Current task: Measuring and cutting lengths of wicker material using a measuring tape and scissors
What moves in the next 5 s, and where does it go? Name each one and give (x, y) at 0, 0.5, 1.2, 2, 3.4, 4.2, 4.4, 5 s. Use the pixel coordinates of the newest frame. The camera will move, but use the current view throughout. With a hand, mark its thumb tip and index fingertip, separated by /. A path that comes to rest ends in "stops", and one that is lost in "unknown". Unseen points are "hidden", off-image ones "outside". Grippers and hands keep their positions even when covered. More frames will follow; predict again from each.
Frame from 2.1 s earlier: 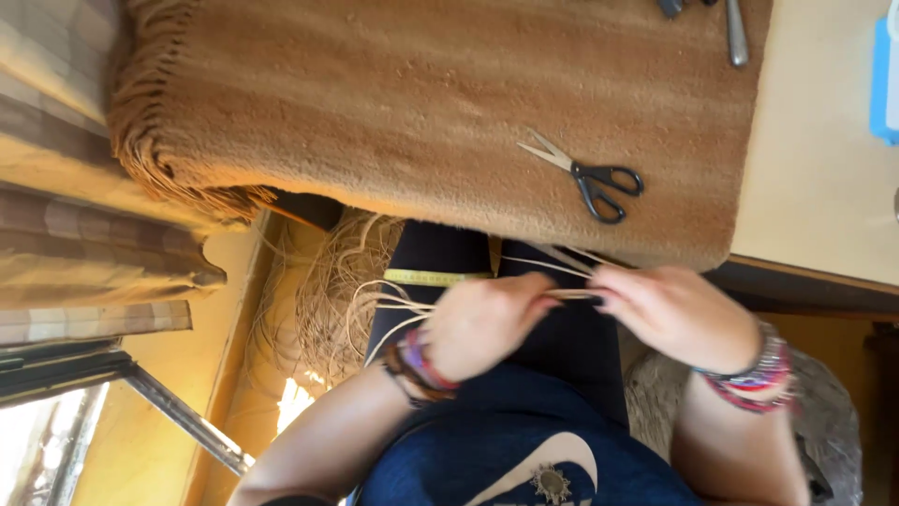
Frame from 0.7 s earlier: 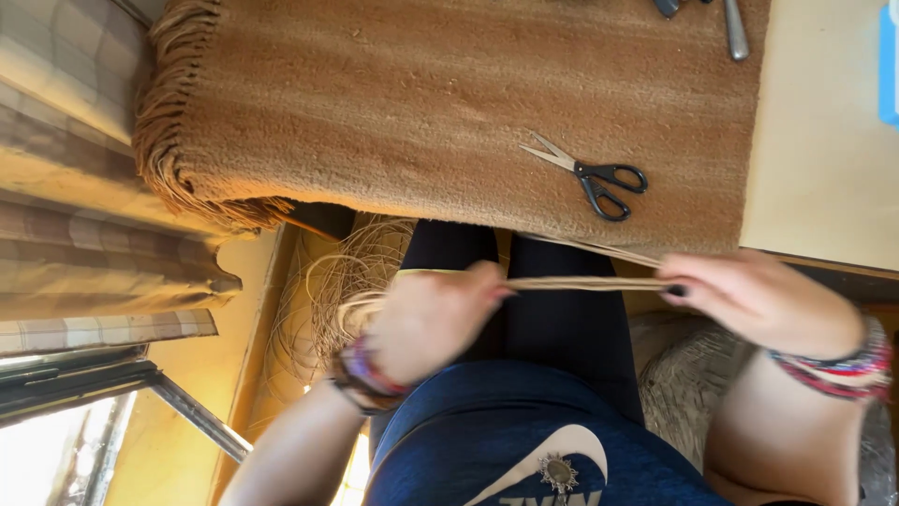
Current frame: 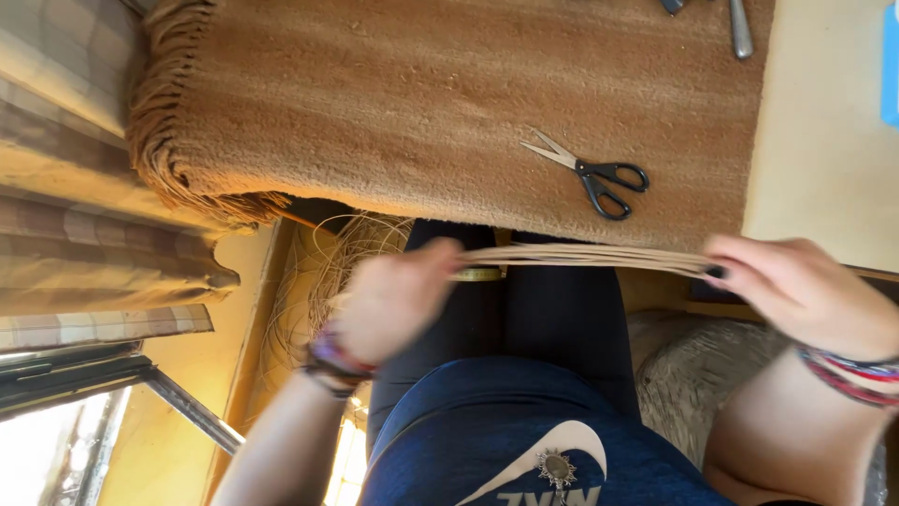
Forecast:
black-handled scissors: (587, 171) (587, 171) (587, 171) (587, 171) (587, 171) (588, 173) (600, 195) (549, 264)
bundle of wicker strands: (579, 257) (583, 278) (576, 276) (541, 260) (533, 257) (521, 244) (495, 227) (515, 250)
left hand: (464, 275)/(459, 276) (558, 295)/(541, 298) (494, 286)/(482, 292) (421, 260)/(408, 270) (419, 259)/(402, 263) (505, 261)/(508, 260) (481, 245)/(493, 243) (491, 264)/(497, 259)
right hand: (708, 284)/(691, 266) (616, 295)/(618, 287) (658, 292)/(645, 273) (673, 288)/(662, 274) (662, 285)/(659, 287) (616, 215)/(620, 166) (623, 229)/(626, 193) (552, 310)/(527, 289)

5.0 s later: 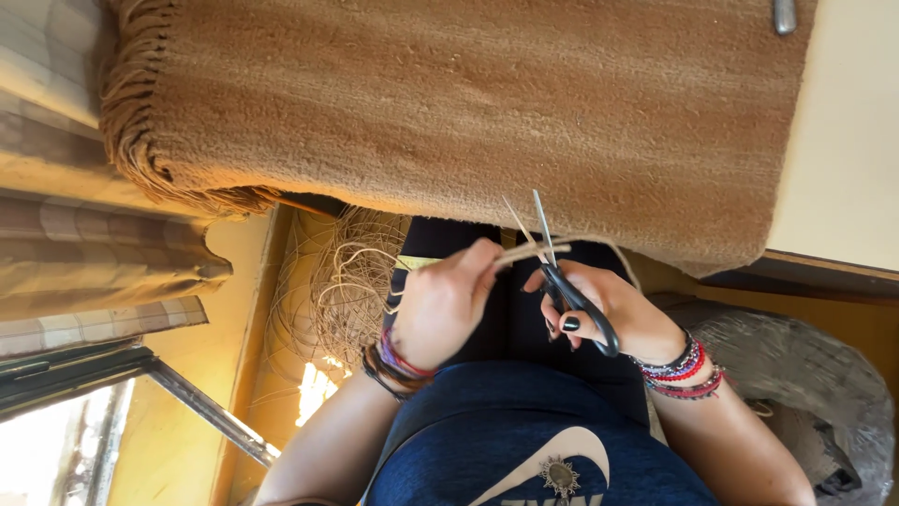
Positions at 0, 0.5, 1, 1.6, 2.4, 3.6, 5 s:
black-handled scissors: (556, 278) (560, 285) (558, 266) (618, 132) stops
yellow measuring tape: (417, 263) (417, 263) (417, 263) (417, 263) (453, 264) (484, 335) (466, 300)
bundle of wicker strands: (520, 253) (525, 275) (508, 242) (470, 245) hidden hidden hidden
long wicker strand: hidden hidden hidden (505, 269) (494, 260) (515, 244) (527, 279)
left hand: (493, 268)/(500, 262) (511, 292)/(508, 321) (498, 260)/(500, 295) (464, 264)/(473, 290) (440, 275)/(436, 263) (519, 339)/(542, 328) (504, 306)/(516, 290)
right hand: (559, 322)/(532, 293) (566, 322)/(545, 317) (557, 301)/(558, 291) (518, 284)/(508, 283) (525, 274)/(516, 283) (560, 277)/(537, 283) (555, 289)/(548, 307)

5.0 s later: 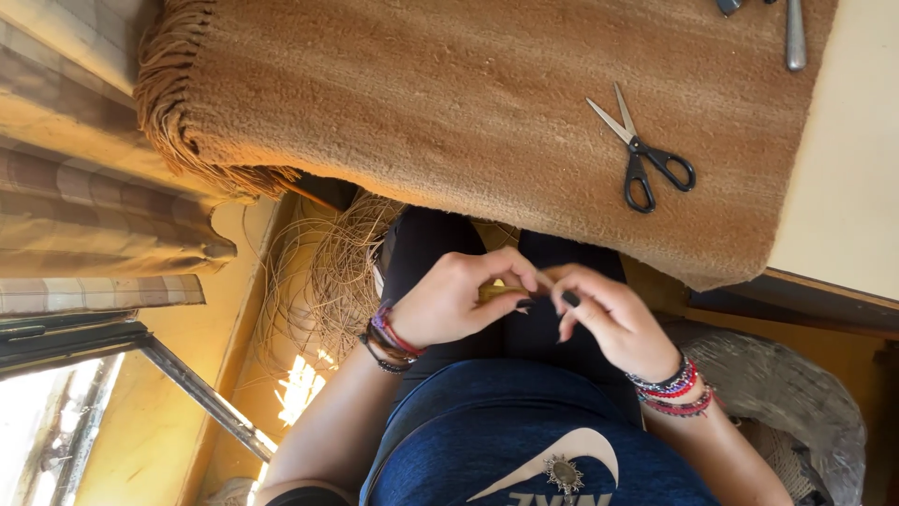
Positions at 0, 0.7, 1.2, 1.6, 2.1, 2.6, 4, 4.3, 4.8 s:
yellow measuring tape: (497, 291) (532, 288) (543, 287) (526, 277) (535, 275) (500, 263) (578, 299) (555, 267) (582, 306)
long wicker strand: (545, 280) (539, 285) (556, 279) (521, 265) (528, 265) (500, 257) (580, 290) (557, 262) (420, 275)
left hand: (523, 304)/(536, 289) (477, 297)/(484, 294) (484, 277)/(490, 269) (488, 259)/(492, 256) (511, 267)/(510, 252) (372, 211)/(367, 208) (573, 289)/(562, 288) (443, 233)/(449, 228) (572, 302)/(574, 289)
right hand: (570, 292)/(561, 309) (595, 310)/(586, 330) (600, 305)/(589, 328) (568, 299)/(563, 322) (555, 293)/(546, 301) (633, 316)/(615, 318) (608, 299)/(592, 297) (670, 297)/(653, 291) (598, 300)/(587, 297)

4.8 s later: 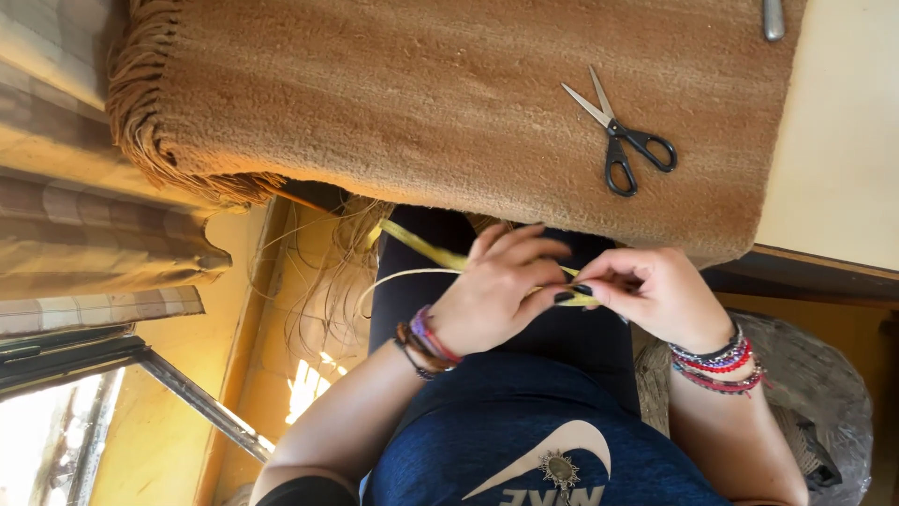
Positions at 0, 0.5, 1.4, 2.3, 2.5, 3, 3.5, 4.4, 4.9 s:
yellow measuring tape: (573, 297) (546, 282) (569, 297) (550, 294) (546, 295) (524, 301) (465, 293) (414, 309) (414, 309)
long wicker strand: (407, 274) (541, 274) (569, 289) (549, 287) (546, 288) (524, 292) (502, 294) (550, 259) (546, 265)
left hand: (560, 293)/(564, 280) (459, 265)/(456, 267) (524, 286)/(521, 290) (478, 281)/(476, 286) (470, 279)/(470, 285) (453, 286)/(447, 294) (433, 301)/(428, 308) (544, 267)/(555, 263) (555, 275)/(559, 259)
right hand: (589, 289)/(578, 286) (636, 287)/(620, 283) (620, 294)/(603, 289) (628, 298)/(611, 291) (626, 298)/(603, 291) (606, 302)/(592, 294) (552, 297)/(541, 294) (562, 265)/(537, 262) (563, 279)/(535, 274)

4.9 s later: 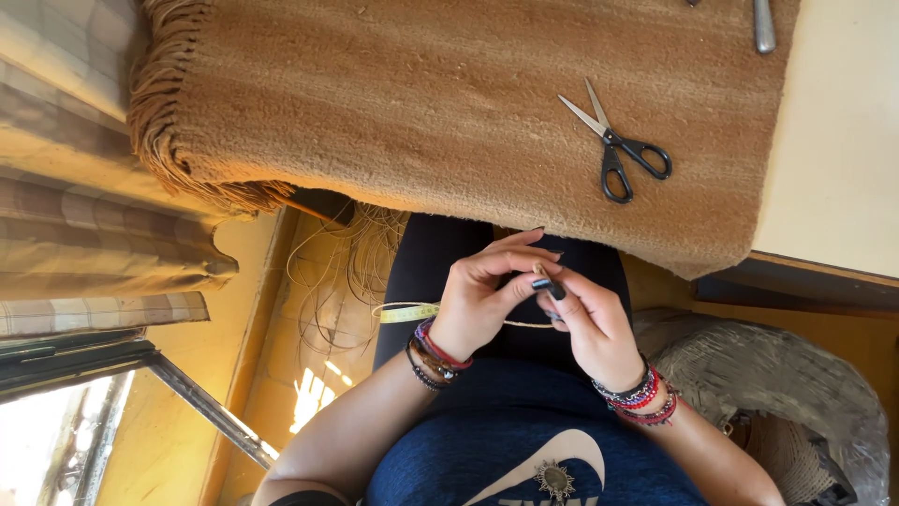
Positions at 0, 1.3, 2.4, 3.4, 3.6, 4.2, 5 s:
long wicker strand: (541, 271) (559, 284) (545, 263) (545, 280) (561, 286) (522, 235) (501, 231)
left hand: (548, 280)/(553, 266) (561, 309)/(549, 251) (454, 264)/(459, 266) (516, 300)/(522, 246) (561, 300)/(561, 269) (516, 247)/(529, 262) (457, 173)/(474, 191)
right hand: (558, 286)/(531, 280) (570, 286)/(561, 285) (644, 286)/(624, 282) (602, 285)/(591, 281) (574, 288)/(566, 285) (549, 235)/(542, 236) (545, 273)/(526, 284)

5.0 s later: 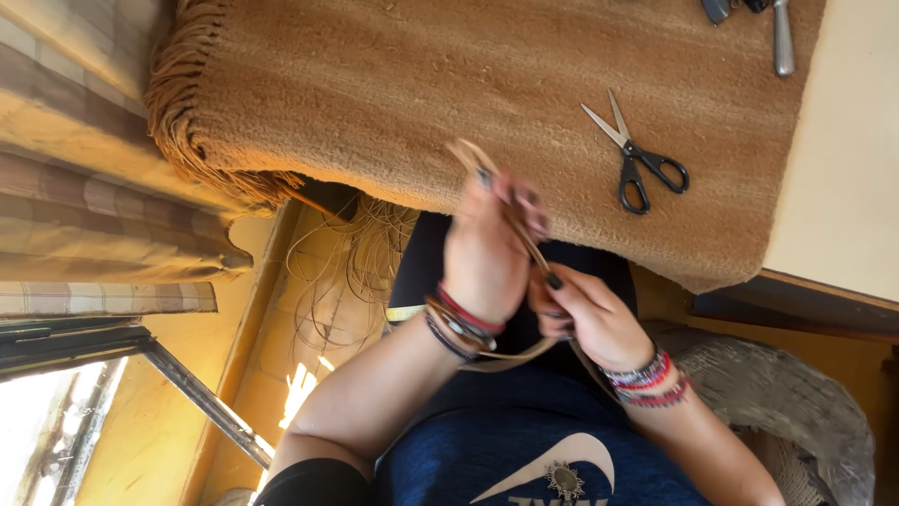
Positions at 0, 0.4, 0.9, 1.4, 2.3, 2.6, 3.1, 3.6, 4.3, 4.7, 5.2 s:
yellow measuring tape: (406, 312) (406, 312) (406, 312) (406, 312) (406, 312) (406, 312) (406, 312) (406, 312) (357, 297) (513, 276) (570, 288)
long wicker strand: (523, 236) (602, 258) (591, 292) (570, 291) (578, 285) (559, 271) (549, 271) (470, 258) (448, 240) (517, 204) (533, 235)
left hand: (484, 175)/(502, 194) (380, 177)/(400, 187) (564, 306)/(556, 302) (567, 322)/(561, 260) (556, 292)/(560, 282) (518, 285)/(521, 262) (529, 276)/(523, 281) (428, 258)/(417, 226) (512, 291)/(513, 271) (494, 280)/(497, 281) (481, 289)/(500, 289)
right hand: (562, 280)/(541, 291) (668, 295)/(656, 305) (624, 306)/(617, 312) (595, 297)/(579, 276) (607, 286)/(589, 285) (610, 280)/(595, 277) (581, 274)/(562, 275) (535, 262)/(524, 267) (531, 253)/(517, 248) (632, 239)/(614, 238) (621, 272)/(604, 271)

